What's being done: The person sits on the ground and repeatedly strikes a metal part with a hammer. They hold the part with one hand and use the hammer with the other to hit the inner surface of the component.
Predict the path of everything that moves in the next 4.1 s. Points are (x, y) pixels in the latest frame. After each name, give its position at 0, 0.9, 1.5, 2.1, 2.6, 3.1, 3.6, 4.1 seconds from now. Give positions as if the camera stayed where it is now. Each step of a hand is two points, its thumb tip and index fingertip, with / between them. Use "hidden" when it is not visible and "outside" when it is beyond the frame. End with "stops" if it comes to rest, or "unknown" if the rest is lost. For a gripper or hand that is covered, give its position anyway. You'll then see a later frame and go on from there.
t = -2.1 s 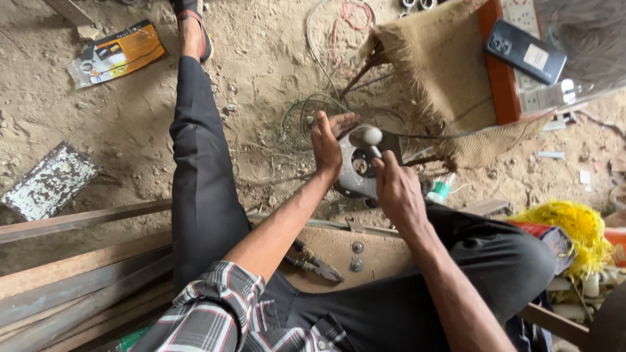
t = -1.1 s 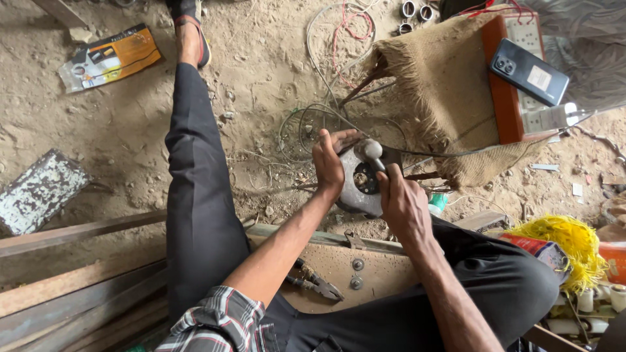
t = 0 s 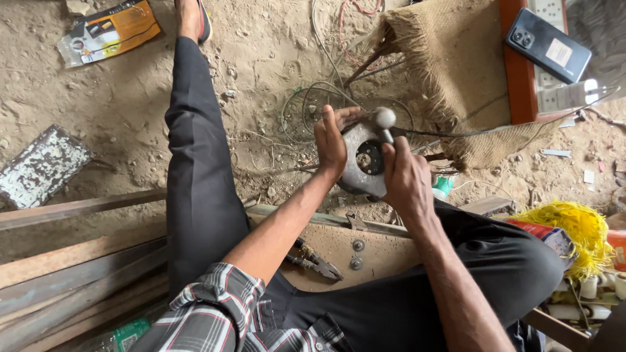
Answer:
ball-peen hammer with metal handle: (386, 134) (384, 144) (370, 156) (376, 139) (354, 156) (373, 137) (358, 152) (384, 128)
left hand: (324, 108)/(356, 111) (322, 108)/(355, 112) (319, 109)/(354, 111) (259, 130)/(295, 127) (240, 127)/(266, 121) (241, 125)/(272, 121) (239, 121)/(278, 112) (243, 123)/(283, 117)
right hand: (384, 147)/(390, 156) (383, 158)/(387, 170) (376, 162)/(383, 173) (372, 156)/(380, 168) (359, 157)/(371, 168) (372, 151)/(379, 161) (362, 159)/(373, 167) (385, 139)/(387, 154)

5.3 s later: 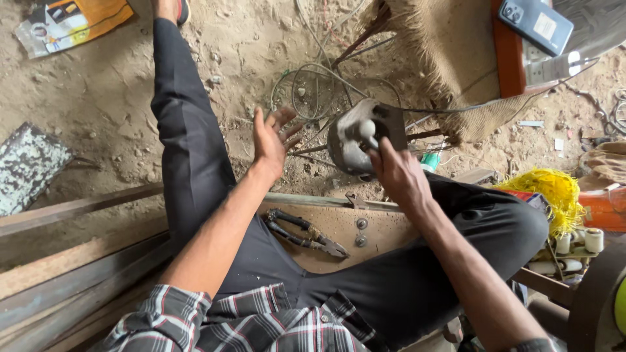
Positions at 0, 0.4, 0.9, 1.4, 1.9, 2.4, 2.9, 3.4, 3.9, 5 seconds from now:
ball-peen hammer with metal handle: (372, 142) (372, 126) (382, 120) (373, 125) (368, 128) (381, 123) (388, 116) (384, 151) (389, 166) (399, 134)
left hand: (255, 108)/(288, 109) (257, 105)/(290, 108) (266, 105)/(298, 110) (267, 109)/(298, 113) (257, 110)/(294, 111) (252, 111)/(288, 110) (277, 127)/(293, 132) (288, 140)/(289, 139) (285, 154)/(287, 156) (345, 124)/(340, 108)
right hand: (375, 153)/(382, 159) (374, 140)/(382, 148) (383, 134)/(392, 143) (375, 134)/(385, 145) (367, 142)/(380, 151) (380, 139)/(390, 144) (389, 131)/(401, 131) (382, 163)/(409, 120) (390, 170)/(418, 131) (398, 145)/(408, 141)

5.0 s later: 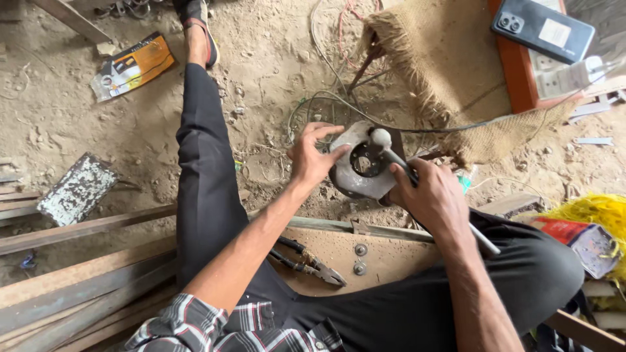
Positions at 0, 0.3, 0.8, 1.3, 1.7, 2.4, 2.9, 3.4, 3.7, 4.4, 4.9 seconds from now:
ball-peen hammer with metal handle: (395, 158) (390, 143) (378, 149) (371, 155) (372, 149) (358, 152) (356, 158) (344, 185) (374, 175) (385, 172) (383, 170)
left hand: (346, 149)/(341, 134) (313, 155)/(314, 150) (283, 152)/(303, 142) (279, 150)/(301, 142) (281, 150)/(303, 142) (271, 152)/(294, 146) (277, 150)/(301, 146) (275, 158)/(299, 154) (278, 157)/(302, 154) (276, 163)/(295, 160) (320, 176)/(323, 172)
right hand: (392, 170)/(407, 165) (388, 158)/(398, 170) (376, 163)/(388, 172) (375, 166)/(386, 175) (375, 162)/(387, 170) (362, 172)/(371, 168) (359, 173)/(371, 176) (347, 192)/(362, 188) (371, 181)/(390, 173) (382, 175)/(433, 116) (390, 189)/(411, 132)

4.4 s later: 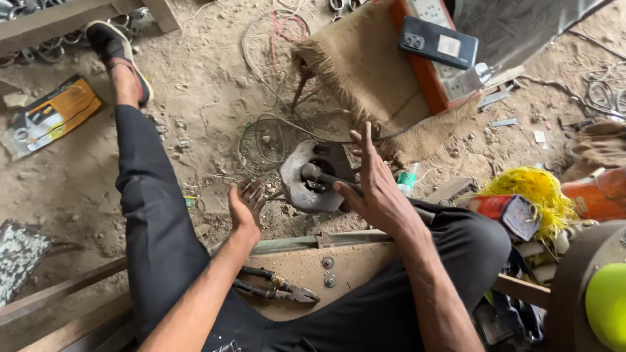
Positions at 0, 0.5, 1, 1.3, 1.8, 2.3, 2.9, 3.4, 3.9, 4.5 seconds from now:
ball-peen hammer with metal handle: (335, 182) (333, 179) (356, 187) (373, 204) (347, 186) (352, 168) (332, 149) (329, 157) (313, 166) (313, 163)
left hand: (231, 187)/(250, 181) (279, 192)/(281, 187) (287, 185)/(292, 183) (306, 192)/(307, 195) (293, 168)/(293, 170) (289, 157)/(288, 151) (259, 185)/(263, 179) (236, 182)/(251, 173) (228, 180)/(249, 167) (223, 180)/(247, 168)
right hand: (333, 185)/(367, 123) (343, 196)/(352, 140) (350, 214)/(370, 164) (364, 228)/(384, 177) (348, 200)/(362, 163) (358, 179)/(363, 164) (344, 172)/(341, 148) (338, 178)/(334, 151) (330, 190)/(317, 162) (333, 189)/(322, 164)

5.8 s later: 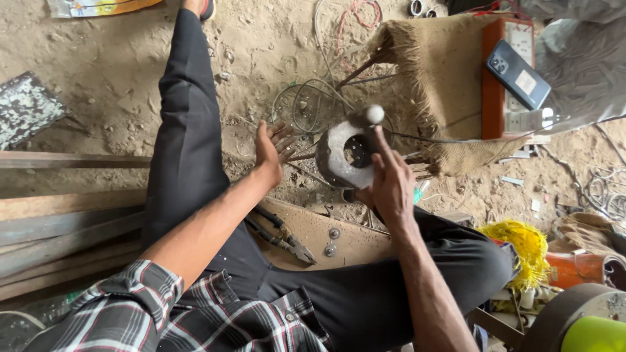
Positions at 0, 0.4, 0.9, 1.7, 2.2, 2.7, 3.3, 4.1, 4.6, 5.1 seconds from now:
ball-peen hammer with metal handle: (375, 125) (376, 127) (362, 134) (352, 158) (360, 150) (359, 134) (388, 148) (381, 163) (382, 168) (378, 168)
left hand: (260, 122)/(284, 123) (264, 123)/(285, 125) (263, 124)/(286, 125) (260, 126)/(281, 126) (263, 127)/(284, 128) (276, 136)/(291, 139) (306, 175)/(312, 177) (301, 200)/(299, 205) (280, 153)/(280, 153) (272, 133)/(274, 140)
right hand: (376, 156)/(381, 127) (378, 157)/(380, 127) (371, 173)/(370, 133) (363, 183)/(357, 150) (369, 178)/(366, 149) (368, 160)/(365, 129) (405, 154)/(427, 120) (404, 152)/(402, 142) (402, 150)/(400, 143) (392, 152)/(401, 153)

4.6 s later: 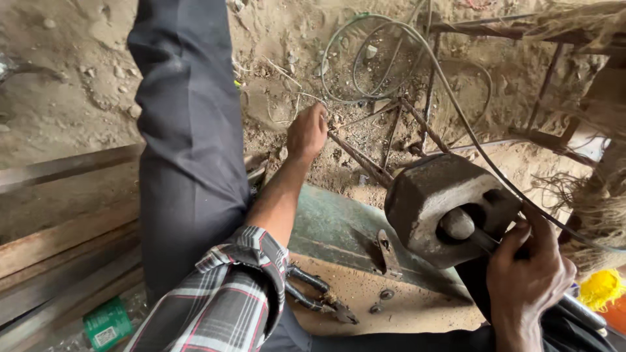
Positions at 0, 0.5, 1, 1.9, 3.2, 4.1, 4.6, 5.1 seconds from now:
ball-peen hammer with metal handle: (485, 242) (475, 234) (536, 273) stops
left hand: (321, 117)/(322, 115) (314, 104)/(316, 109) (323, 162)/(315, 160) (383, 242)/(362, 226) (392, 245)/(370, 227) (376, 238)/(353, 220) outside (417, 324)/(421, 307)
right hand: (529, 222)/(529, 206) (511, 219)/(522, 217) outside (493, 295)/(481, 288) (468, 288)/(461, 275) (513, 295)/(501, 278) (511, 305)/(499, 287) (479, 295)/(461, 279)

